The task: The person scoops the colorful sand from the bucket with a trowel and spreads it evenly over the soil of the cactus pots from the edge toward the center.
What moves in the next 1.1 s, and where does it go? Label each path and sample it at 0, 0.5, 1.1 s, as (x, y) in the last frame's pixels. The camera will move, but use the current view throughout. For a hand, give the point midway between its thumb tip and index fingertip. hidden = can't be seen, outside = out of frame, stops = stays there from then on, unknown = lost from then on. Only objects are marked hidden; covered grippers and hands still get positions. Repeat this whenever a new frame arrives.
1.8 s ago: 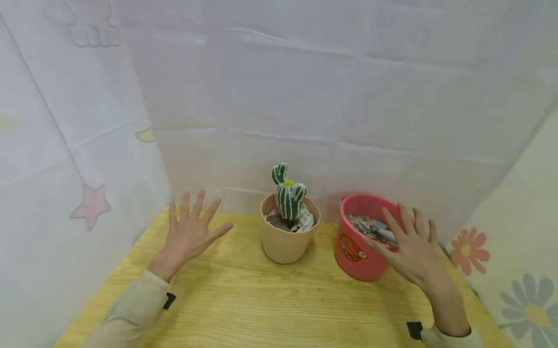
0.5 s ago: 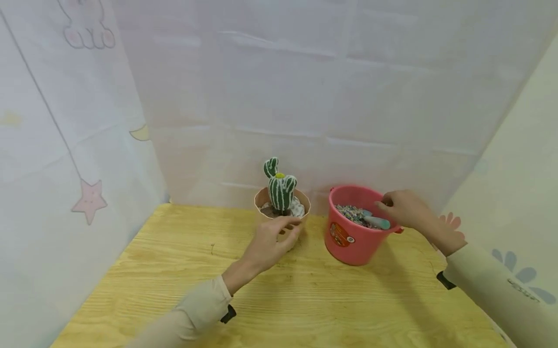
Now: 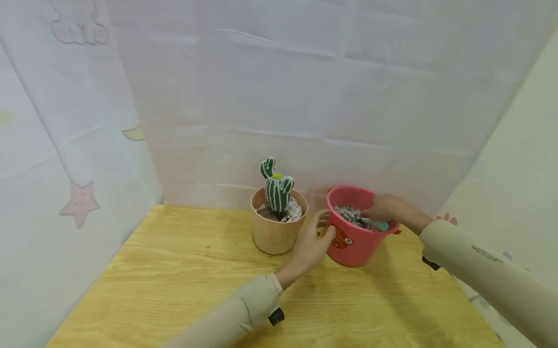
small light blue trowel: (370, 222) (373, 223) (376, 206)
left hand: (326, 217) (328, 203) (327, 204)
right hand: (362, 216) (364, 221) (376, 208)

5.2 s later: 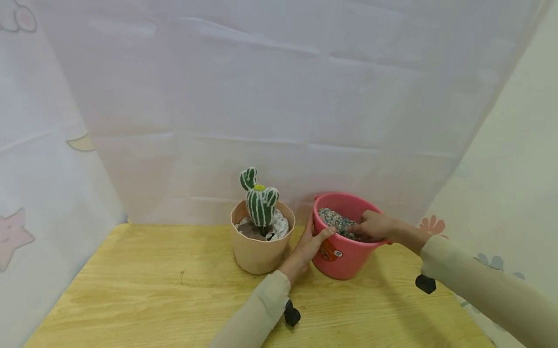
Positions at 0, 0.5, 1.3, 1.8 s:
left hand: (316, 216) (316, 215) (314, 227) unknown
right hand: (348, 235) (358, 226) (359, 233) unknown

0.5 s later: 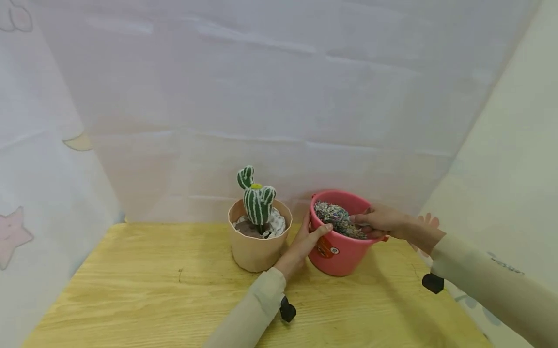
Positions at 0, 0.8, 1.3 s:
left hand: (312, 213) (310, 225) unknown

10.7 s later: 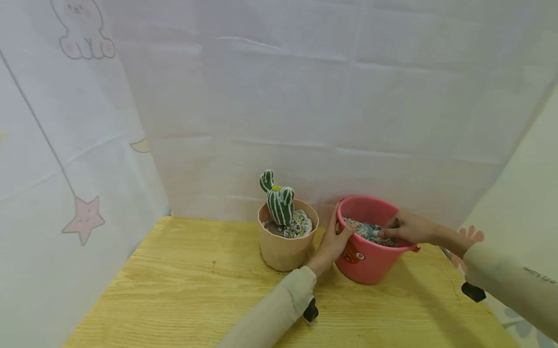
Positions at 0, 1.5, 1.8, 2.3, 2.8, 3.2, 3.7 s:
small light blue trowel: (378, 231) (382, 229) (388, 229) (392, 230) (389, 229) (382, 226) hidden
left hand: (339, 212) (340, 220) (339, 222) (330, 232) (328, 240) (317, 240) unknown
right hand: (380, 240) (388, 239) (393, 239) (399, 241) (400, 242) (388, 236) unknown

